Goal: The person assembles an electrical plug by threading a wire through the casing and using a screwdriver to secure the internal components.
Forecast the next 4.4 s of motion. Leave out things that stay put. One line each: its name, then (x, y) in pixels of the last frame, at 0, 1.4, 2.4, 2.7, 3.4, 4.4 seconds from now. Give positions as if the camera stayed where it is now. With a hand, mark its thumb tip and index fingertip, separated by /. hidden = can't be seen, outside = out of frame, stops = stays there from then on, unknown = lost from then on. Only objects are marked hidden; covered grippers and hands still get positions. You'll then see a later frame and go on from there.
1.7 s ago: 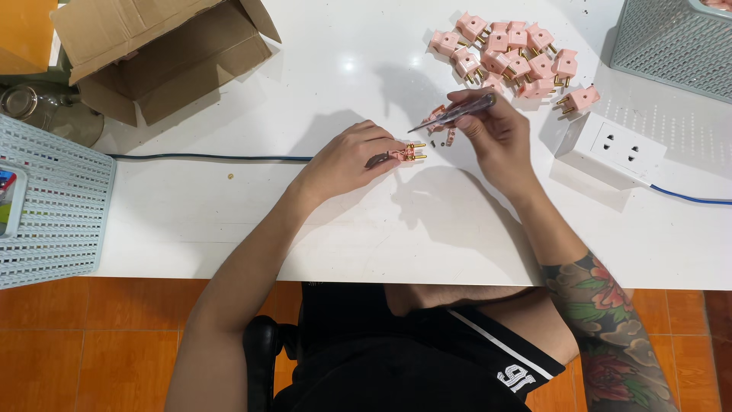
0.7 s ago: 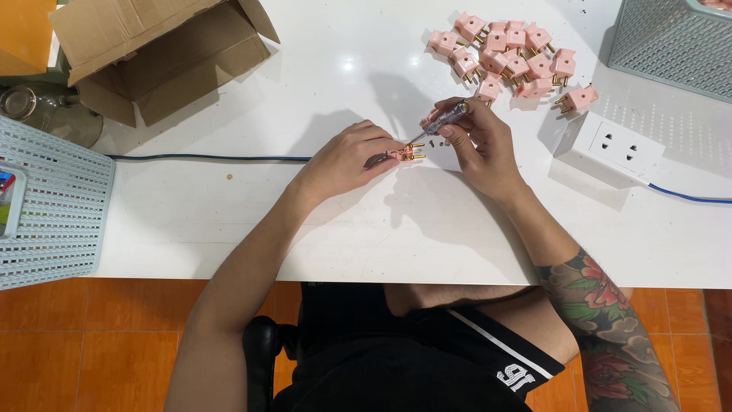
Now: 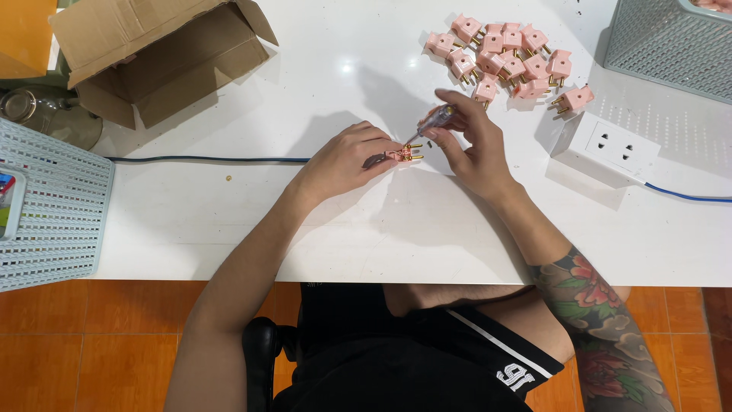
clear-handled tester screwdriver: (429, 124) (410, 134) (414, 136) (413, 133) (415, 130) (422, 130)
right hand: (431, 131)/(439, 97) (420, 123)/(399, 106) (408, 129)/(407, 112) (415, 122)/(402, 111) (422, 125)/(405, 110) (421, 123)/(410, 105)

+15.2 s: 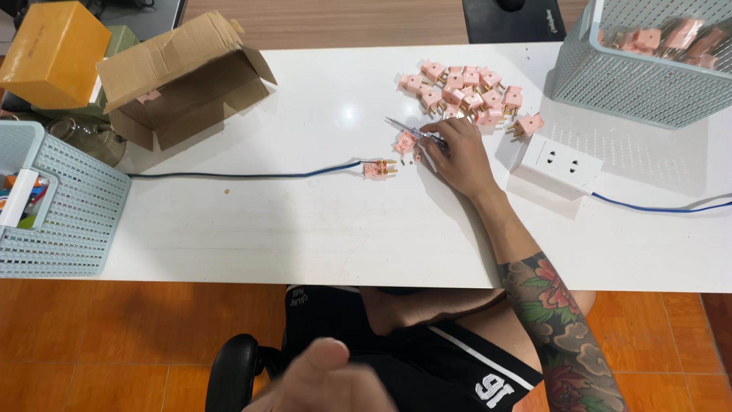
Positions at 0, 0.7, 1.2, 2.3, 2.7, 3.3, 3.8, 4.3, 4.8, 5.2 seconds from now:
right hand: (425, 138)/(422, 132) (389, 172)/(392, 163) (388, 171)/(392, 164) (388, 167)/(393, 162) (396, 170)/(401, 163) (381, 162)/(385, 160) (378, 155)/(380, 157) (377, 154)/(381, 159) (379, 152)/(382, 161) (392, 145)/(396, 150)

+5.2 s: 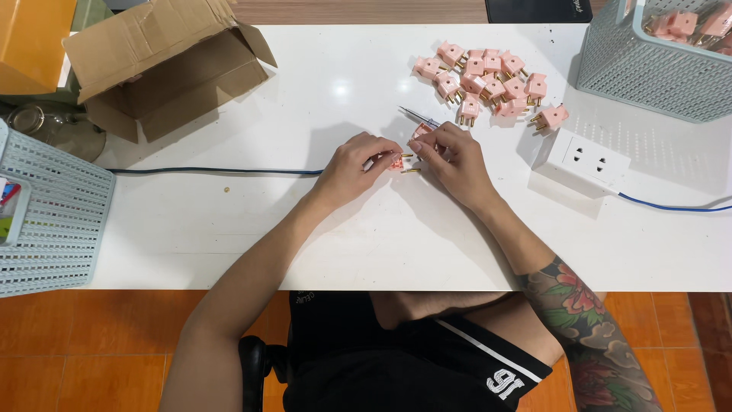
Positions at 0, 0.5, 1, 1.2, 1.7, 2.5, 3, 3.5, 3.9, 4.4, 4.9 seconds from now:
right hand: (412, 145)/(415, 149) (407, 154)/(410, 150) (401, 161)/(406, 155) (401, 161)/(405, 156) (400, 165)/(404, 157) (401, 165)/(406, 158) (401, 164)/(405, 158) (400, 163)/(405, 159) (402, 162)/(405, 158) (410, 172)/(417, 157) (408, 172)/(418, 161)

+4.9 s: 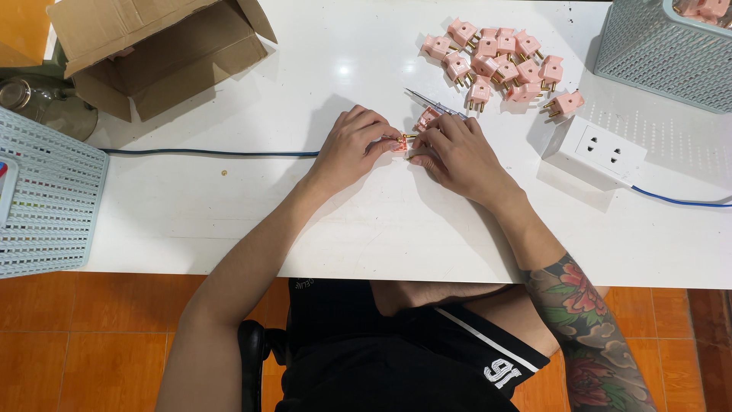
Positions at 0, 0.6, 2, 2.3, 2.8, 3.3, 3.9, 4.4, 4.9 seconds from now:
right hand: (412, 158)/(423, 147) (421, 150)/(429, 141) (417, 141)/(421, 141) (416, 140)/(420, 141) (413, 143)/(413, 140) (413, 148)/(412, 143) (414, 151)/(412, 148) (432, 135)/(433, 124) (454, 110)/(465, 95)

